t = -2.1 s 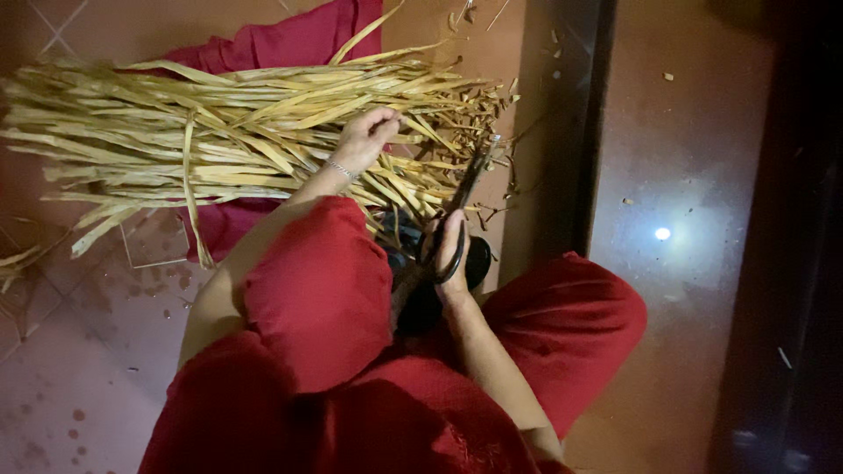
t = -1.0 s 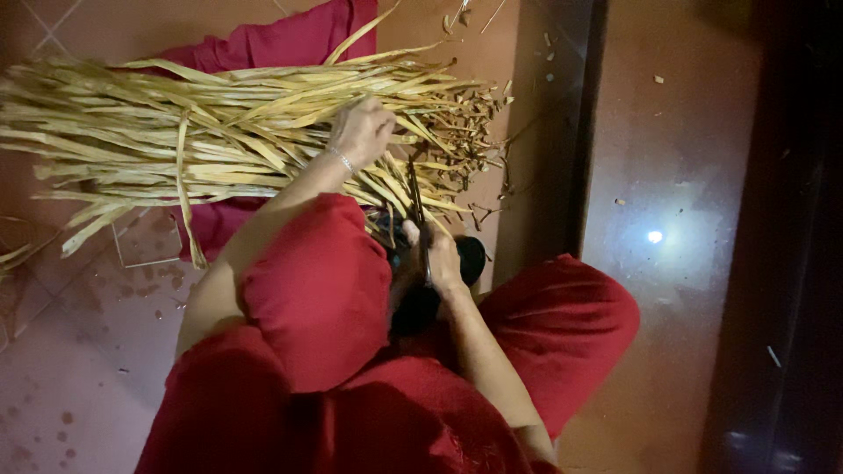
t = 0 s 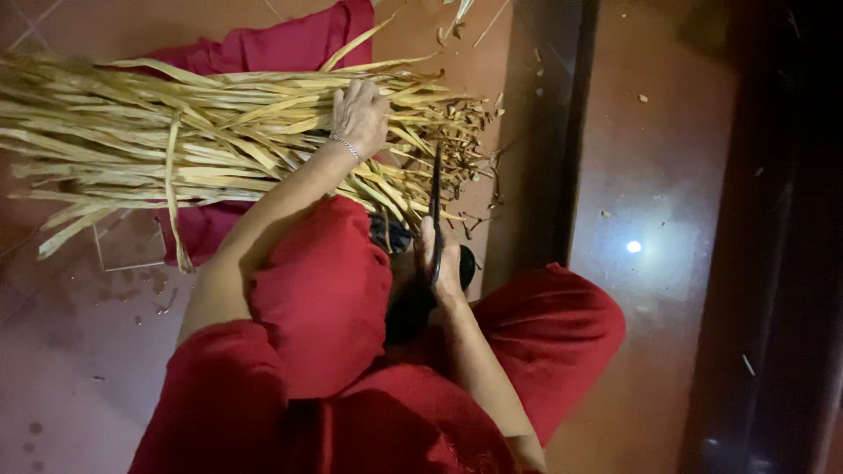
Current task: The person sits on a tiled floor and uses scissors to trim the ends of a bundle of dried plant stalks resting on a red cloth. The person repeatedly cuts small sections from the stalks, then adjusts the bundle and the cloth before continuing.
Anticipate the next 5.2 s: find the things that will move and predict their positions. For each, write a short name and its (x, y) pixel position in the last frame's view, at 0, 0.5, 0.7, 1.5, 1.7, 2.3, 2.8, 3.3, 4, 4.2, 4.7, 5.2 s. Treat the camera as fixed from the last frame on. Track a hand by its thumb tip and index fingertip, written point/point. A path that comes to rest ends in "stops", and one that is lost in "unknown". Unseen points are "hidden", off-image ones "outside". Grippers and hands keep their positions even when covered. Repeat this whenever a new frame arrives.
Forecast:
black scissors: (436, 215) (424, 205) (435, 202) (465, 206) (450, 200) (455, 200) (436, 208) (405, 221) (423, 201) (428, 202) (455, 198) (450, 200)
left hand: (383, 119)/(383, 111) (388, 127)/(387, 112) (389, 129)/(388, 117) (389, 138)/(385, 135) (389, 135)/(386, 128) (385, 134)/(381, 136) (371, 172)/(384, 167) (371, 145)/(372, 138) (381, 139)/(382, 126) (382, 148)/(383, 136) (381, 152)/(385, 141) (380, 158)/(387, 149)
right hand: (426, 220)/(421, 238) (419, 217)/(422, 200) (431, 212)/(425, 205) (463, 209)/(445, 216) (440, 211)/(440, 208) (452, 208)/(442, 218) (427, 211)/(426, 227) (396, 230)/(403, 233) (436, 206)/(409, 207) (447, 201)/(412, 200) (454, 204)/(436, 210) (444, 204)/(436, 212)

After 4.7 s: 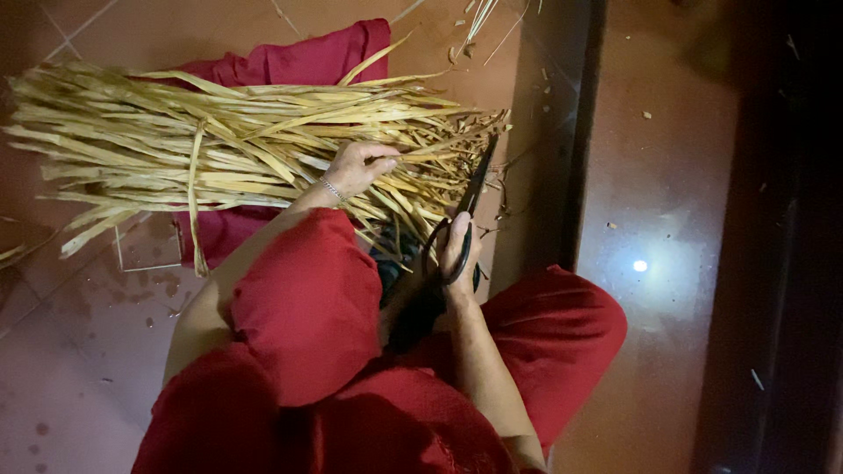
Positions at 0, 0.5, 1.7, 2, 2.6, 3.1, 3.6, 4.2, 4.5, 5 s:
black scissors: (465, 211) (460, 212) (424, 226) (439, 218) (448, 215) (452, 222) (471, 204) (474, 93) (478, 110) (476, 121)
bundle of dried plant stalks: (248, 146) (248, 147) (245, 149) (246, 148) (247, 147) (244, 153) (243, 145) (212, 115) (225, 128) (226, 131)
left hand: (394, 165)/(397, 154) (393, 170)/(400, 162) (384, 147)/(388, 141) (403, 155)/(401, 156) (399, 154)/(400, 156) (393, 144)/(397, 133) (404, 99)/(407, 88) (380, 44)/(379, 42) (390, 66)/(390, 61) (405, 101)/(406, 97)
right hand: (465, 216)/(446, 221) (454, 216)/(446, 223) (418, 231)/(419, 234) (438, 222)/(427, 235) (444, 222)/(435, 237) (445, 229)/(437, 250) (468, 211)/(455, 231) (481, 87)/(465, 115) (475, 109)/(465, 128) (487, 111)/(462, 128)

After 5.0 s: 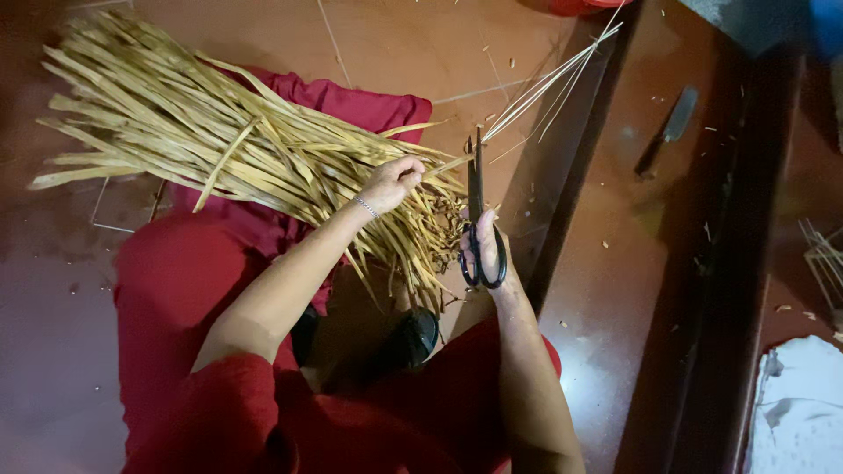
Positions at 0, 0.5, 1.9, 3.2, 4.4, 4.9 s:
black scissors: (477, 215) (516, 222) (402, 276) (414, 283) (415, 285) (451, 287)
left hand: (420, 177)/(421, 175) (414, 210)/(411, 213) (348, 180)/(353, 175) (354, 206)/(360, 203) (371, 224)/(376, 220) (367, 267)/(384, 243)
right hand: (491, 212)/(462, 216) (533, 210)/(494, 216) (408, 287)/(395, 271) (414, 298)/(408, 273) (405, 294)/(412, 277) (457, 288)/(429, 288)

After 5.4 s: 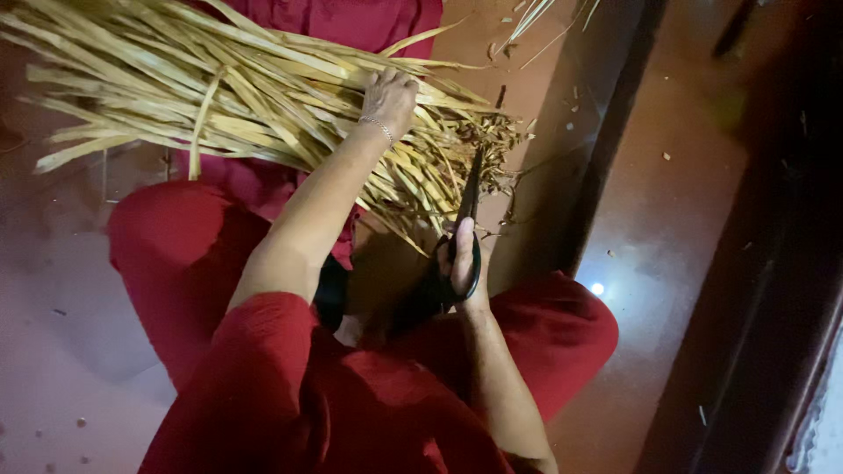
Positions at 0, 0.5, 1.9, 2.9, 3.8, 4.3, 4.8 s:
black scissors: (465, 226) (464, 221) (429, 214) (478, 188) (493, 191) (514, 199) (519, 201)
bundle of dried plant stalks: (250, 103) (248, 97) (247, 87) (249, 86) (250, 85) (253, 92) (254, 93)
left hand: (410, 105)/(416, 86) (418, 88)/(412, 82) (335, 40)/(339, 48) (369, 84)/(368, 83) (376, 102)/(373, 102) (377, 122)/(381, 118) (383, 131)/(386, 124)
right hand: (469, 222)/(443, 240) (466, 221)/(441, 231) (451, 215)/(417, 201) (472, 200)/(478, 178) (494, 198)/(470, 205) (527, 204)/(492, 203) (535, 210)/(490, 214)

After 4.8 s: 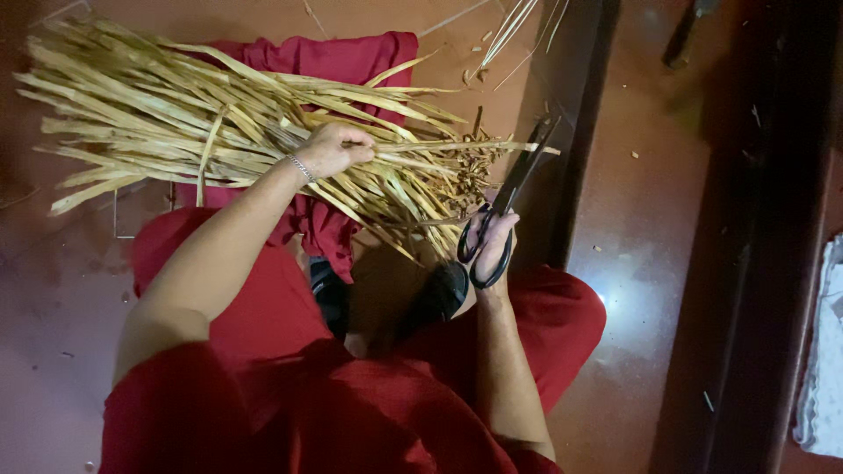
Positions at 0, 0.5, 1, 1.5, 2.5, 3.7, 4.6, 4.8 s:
black scissors: (502, 208) (533, 219) (437, 240) (441, 237) (417, 103) (467, 87) (460, 80) (480, 46)
bundle of dried plant stalks: (250, 132) (248, 130) (250, 130) (249, 135) (230, 115) (229, 108) stops
left hand: (372, 156)/(373, 150) (371, 181)/(377, 163) (374, 121)/(375, 122) (379, 118)/(377, 96) (355, 46)/(360, 21) (357, 56)/(358, 41) (358, 39)/(358, 25) (356, 11)/(355, 1)
right hand: (517, 214)/(477, 223) (534, 217)/(505, 211) (426, 235)/(436, 234) (428, 237)/(436, 235) (402, 131)/(434, 90) (453, 103)/(465, 89) (462, 92)/(455, 89) (504, 67)/(471, 77)

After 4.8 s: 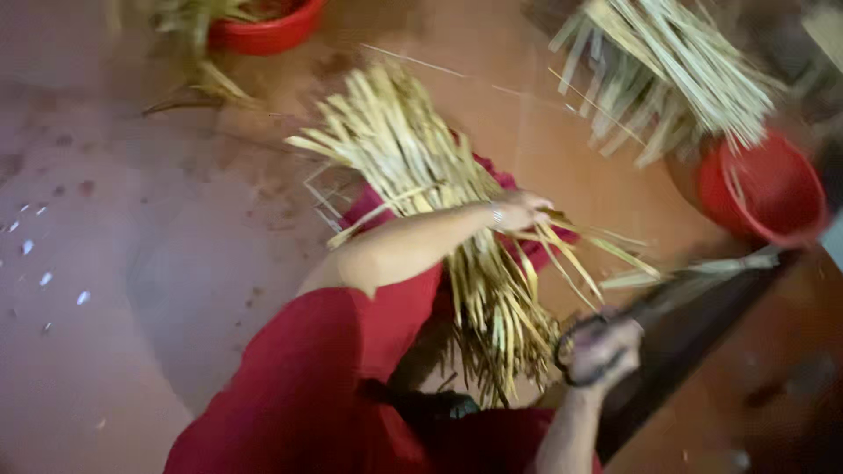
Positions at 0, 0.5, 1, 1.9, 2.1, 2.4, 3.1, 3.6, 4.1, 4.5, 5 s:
black scissors: (630, 313) (642, 332) (588, 332) (574, 329) (572, 326) (584, 335) (602, 340) (630, 359) (613, 352) (610, 355) (670, 438)
bundle of dried plant stalks: (428, 191) (430, 189) (430, 195) (433, 200) (433, 201) (432, 201) (433, 204) (435, 203) (431, 205) (433, 215) (424, 219)
left hand: (557, 220)/(558, 212) (555, 212)/(542, 198) (537, 207)/(538, 207) (523, 226)/(527, 220) (523, 228)/(526, 221) (520, 227)/(524, 221) (505, 241)/(506, 235) (510, 245)/(515, 238) (498, 259)/(510, 254) (505, 263)/(505, 255) (536, 255)/(538, 229)
right hand: (639, 341)/(606, 322) (632, 340)/(613, 336) (591, 345)/(569, 328) (574, 336)/(555, 328) (576, 336)/(559, 316) (589, 347)/(556, 335) (614, 362)/(585, 326) (626, 369)/(614, 343) (600, 361)/(606, 346) (601, 369)/(590, 351) (692, 471)/(650, 403)

